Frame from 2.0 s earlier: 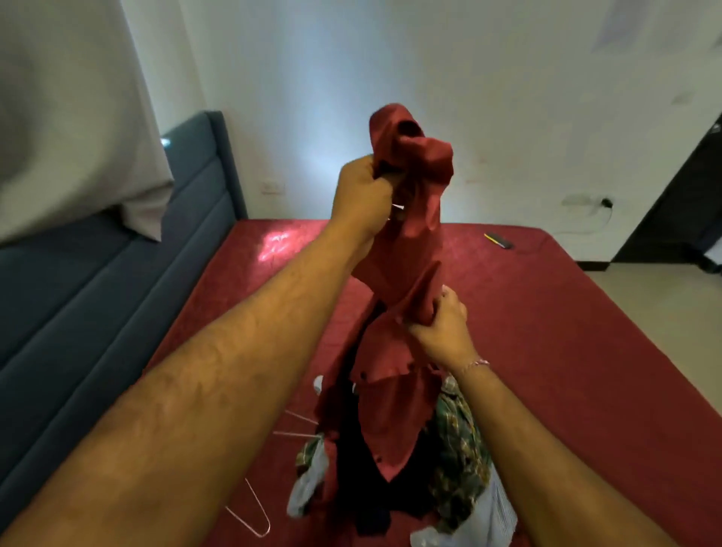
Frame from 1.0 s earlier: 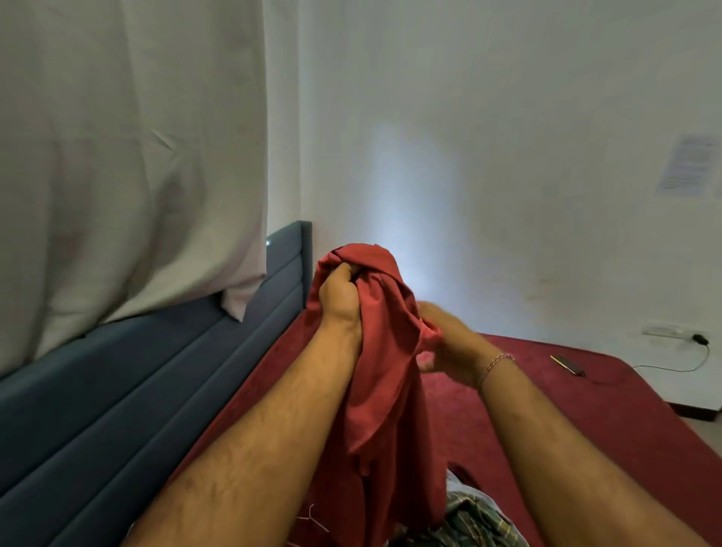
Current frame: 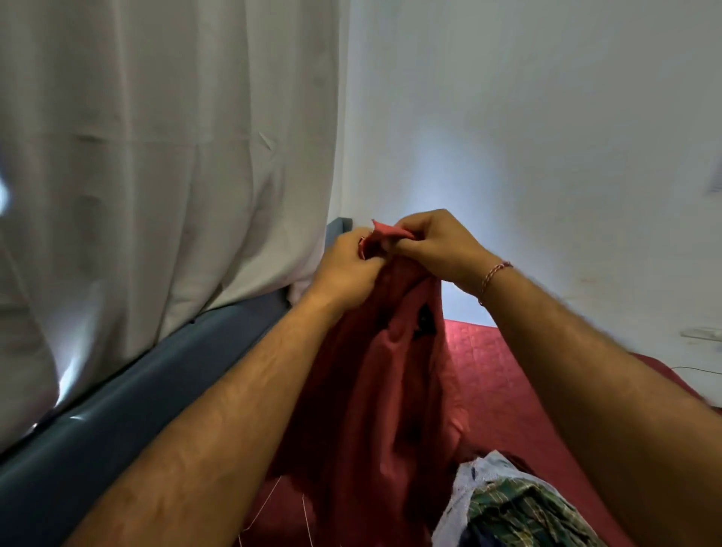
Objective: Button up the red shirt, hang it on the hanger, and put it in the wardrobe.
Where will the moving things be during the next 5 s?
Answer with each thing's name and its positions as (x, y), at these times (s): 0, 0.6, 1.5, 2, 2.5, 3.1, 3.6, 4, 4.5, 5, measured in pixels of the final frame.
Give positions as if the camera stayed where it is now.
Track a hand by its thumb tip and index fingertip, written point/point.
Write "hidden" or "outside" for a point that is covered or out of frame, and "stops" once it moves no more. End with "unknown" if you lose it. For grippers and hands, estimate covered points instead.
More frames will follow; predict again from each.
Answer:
red button-up shirt: (378, 389) (329, 402) outside outside outside outside outside outside outside outside
left hand: (393, 254)/(394, 241) (265, 219)/(269, 223) (420, 245)/(411, 275) (379, 190)/(314, 261) (68, 168)/outside (47, 403)/(53, 408) (115, 443)/(108, 449) outside (380, 479)/(362, 498) (217, 473)/(253, 456)
right hand: (387, 243)/(386, 245) (506, 334)/(495, 314) (402, 438)/(411, 410) (329, 446)/(339, 422) outside outside outside outside outside outside

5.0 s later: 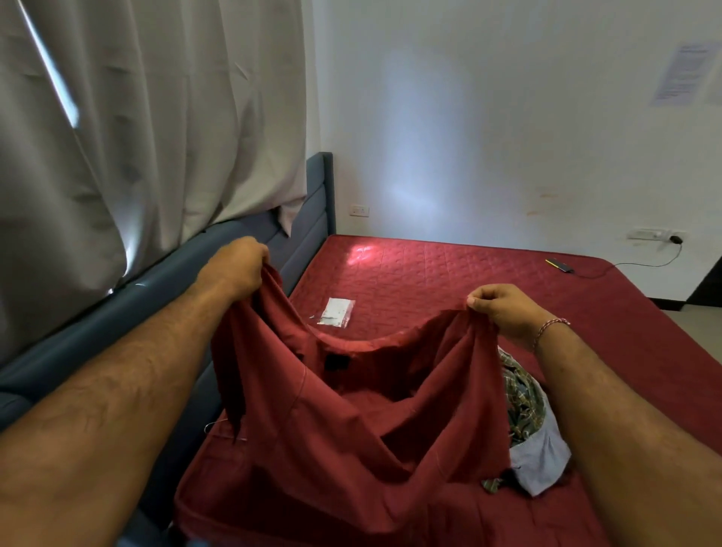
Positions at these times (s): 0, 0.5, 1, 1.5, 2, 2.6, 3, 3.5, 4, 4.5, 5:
red button-up shirt: (367, 417) (317, 385) (263, 355) (284, 373) (336, 417) (355, 504) (349, 508) (351, 515) (354, 522) (352, 515) (352, 516)
left hand: (246, 269)/(265, 266) (262, 248)/(266, 244) (280, 259)/(284, 257) (284, 267)/(291, 264) (305, 303)/(314, 300) (347, 480)/(349, 472) (349, 491)/(350, 489) (347, 497)/(353, 496) (353, 517)/(355, 508) (356, 523)/(353, 513) (349, 519)/(351, 514)
right hand: (467, 305)/(467, 311) (394, 311)/(403, 312) (288, 274)/(280, 268) (348, 306)/(349, 305) (439, 351)/(446, 347) (390, 493)/(390, 498) (384, 494)/(382, 503) (375, 499)/(373, 502) (377, 510)/(376, 514) (375, 513)/(374, 517) (368, 517)/(370, 522)

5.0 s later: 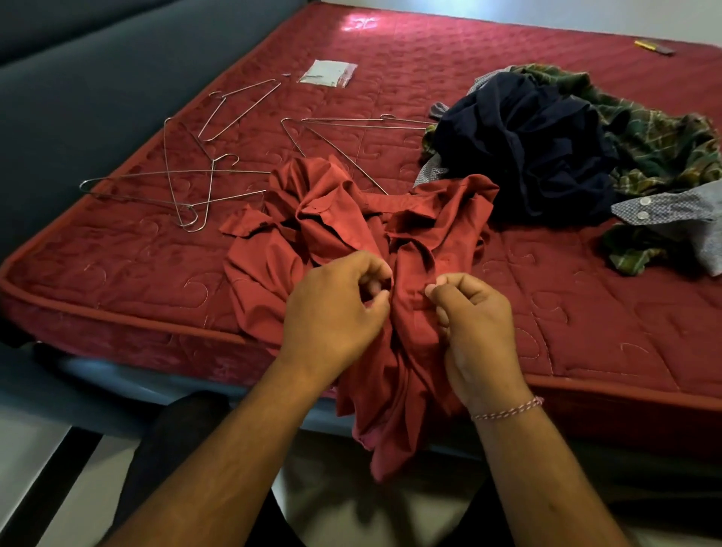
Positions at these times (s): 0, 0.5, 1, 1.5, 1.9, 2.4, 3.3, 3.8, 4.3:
red button-up shirt: (389, 288) (372, 286) (360, 274) (363, 270) (362, 271) (364, 268) (366, 279) (372, 278) (368, 282)
left hand: (383, 294)/(389, 280) (389, 274)/(386, 256) (396, 286)/(389, 277) (394, 281)/(385, 271) (392, 279)/(383, 271) (375, 280)/(382, 274) (371, 285)/(380, 262) (373, 291)/(379, 277) (351, 283)/(358, 269)
right hand: (424, 291)/(433, 293) (397, 267)/(403, 267) (397, 278)/(401, 275) (402, 277)/(400, 272) (407, 286)/(396, 274) (388, 290)/(389, 271) (382, 294)/(387, 285) (382, 299)/(386, 288) (405, 282)/(403, 276)

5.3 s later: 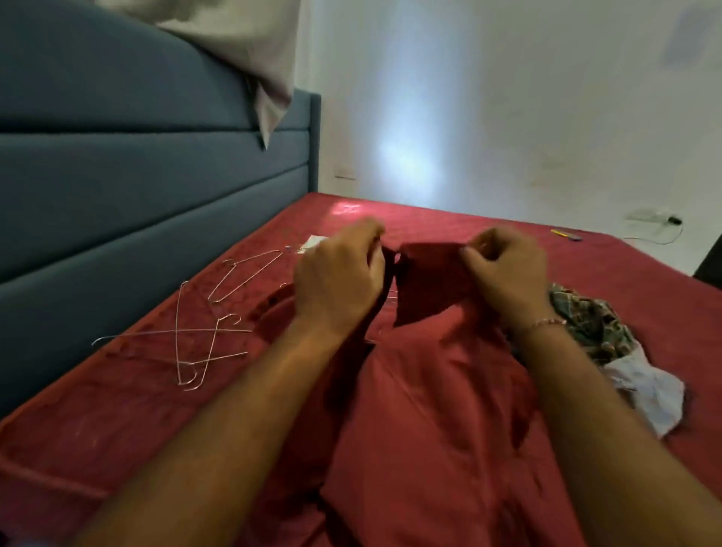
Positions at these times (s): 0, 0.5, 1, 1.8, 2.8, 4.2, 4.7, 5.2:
red button-up shirt: (417, 389) (364, 435) (363, 435) (359, 435) (363, 437) (366, 446) stops
left hand: (376, 247)/(379, 235) (350, 446)/(351, 424) (377, 469)/(374, 457) (367, 469)/(365, 460) (363, 480)/(359, 457) (357, 481)/(360, 459) (363, 475)/(359, 438) (339, 489)/(346, 468)
right hand: (466, 252)/(470, 254) (384, 451)/(389, 457) (382, 464)/(385, 464) (397, 473)/(381, 466) (370, 484)/(367, 468) (367, 494)/(368, 482) (375, 482)/(373, 479) (405, 492)/(393, 482)

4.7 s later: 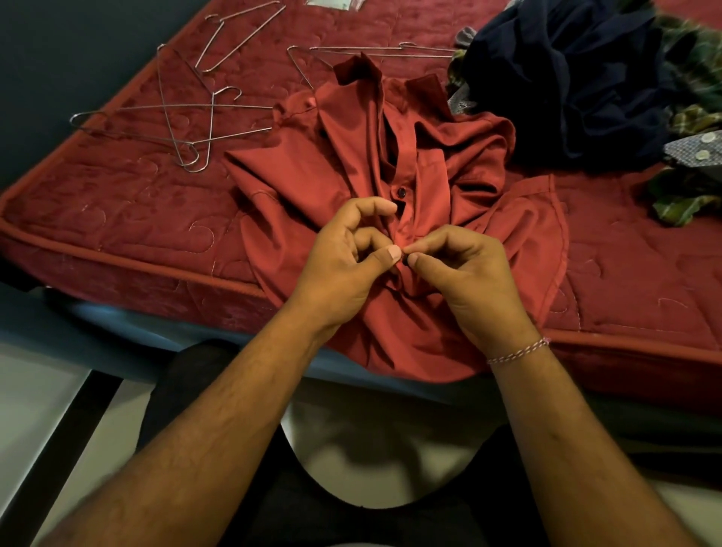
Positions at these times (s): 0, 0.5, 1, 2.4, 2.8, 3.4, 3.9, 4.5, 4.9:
red button-up shirt: (403, 220) (397, 219) (403, 220) (381, 195) (377, 201) (385, 195) (384, 196) stops
left hand: (397, 250)/(393, 211) (370, 260)/(377, 241) (384, 244)/(382, 237) (386, 239)/(384, 217) (391, 242)/(393, 222) (402, 230)/(412, 216) (394, 233)/(399, 225) (389, 230)/(390, 230) (387, 233)/(392, 230)
right hand: (411, 257)/(409, 253) (445, 266)/(432, 256) (454, 259)/(453, 262) (413, 218)/(419, 233) (410, 237)/(425, 248) (413, 236)/(426, 252) (410, 238)/(417, 252) (401, 243)/(411, 251) (399, 241)/(402, 245)

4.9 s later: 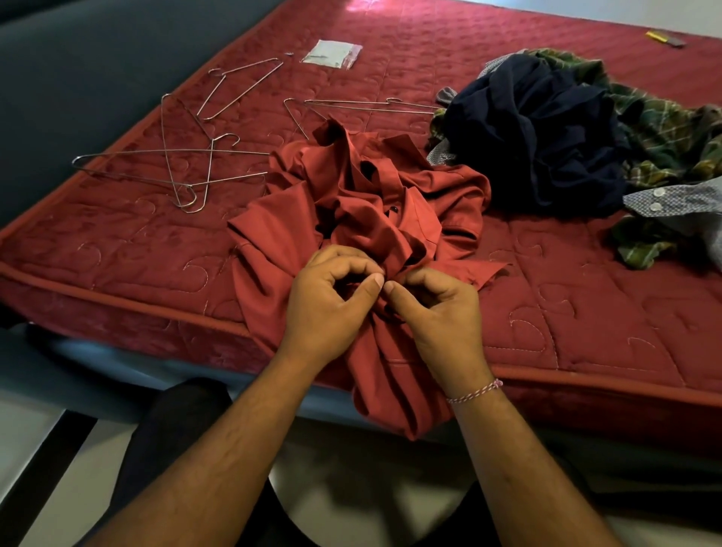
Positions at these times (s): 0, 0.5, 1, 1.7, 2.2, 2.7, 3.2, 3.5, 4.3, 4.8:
red button-up shirt: (370, 246) (370, 245) (369, 248) (369, 249) (370, 248) (368, 252) (367, 251) (368, 251) (372, 261) (407, 270)
left hand: (377, 277)/(381, 274) (374, 272)/(373, 276) (377, 275)/(378, 272) (375, 282)/(375, 284) (374, 279)/(375, 280) (380, 278)/(384, 288) (375, 275)/(379, 289) (372, 274)/(376, 284) (350, 277)/(341, 271) (321, 161)/(300, 140)
right hand: (388, 284)/(391, 287) (395, 285)/(394, 287) (394, 287)/(400, 296) (395, 288)/(394, 291) (392, 289)/(392, 285) (386, 286)/(393, 288) (392, 289)/(393, 293) (393, 286)/(398, 282) (416, 269)/(413, 272) (497, 168)/(499, 170)

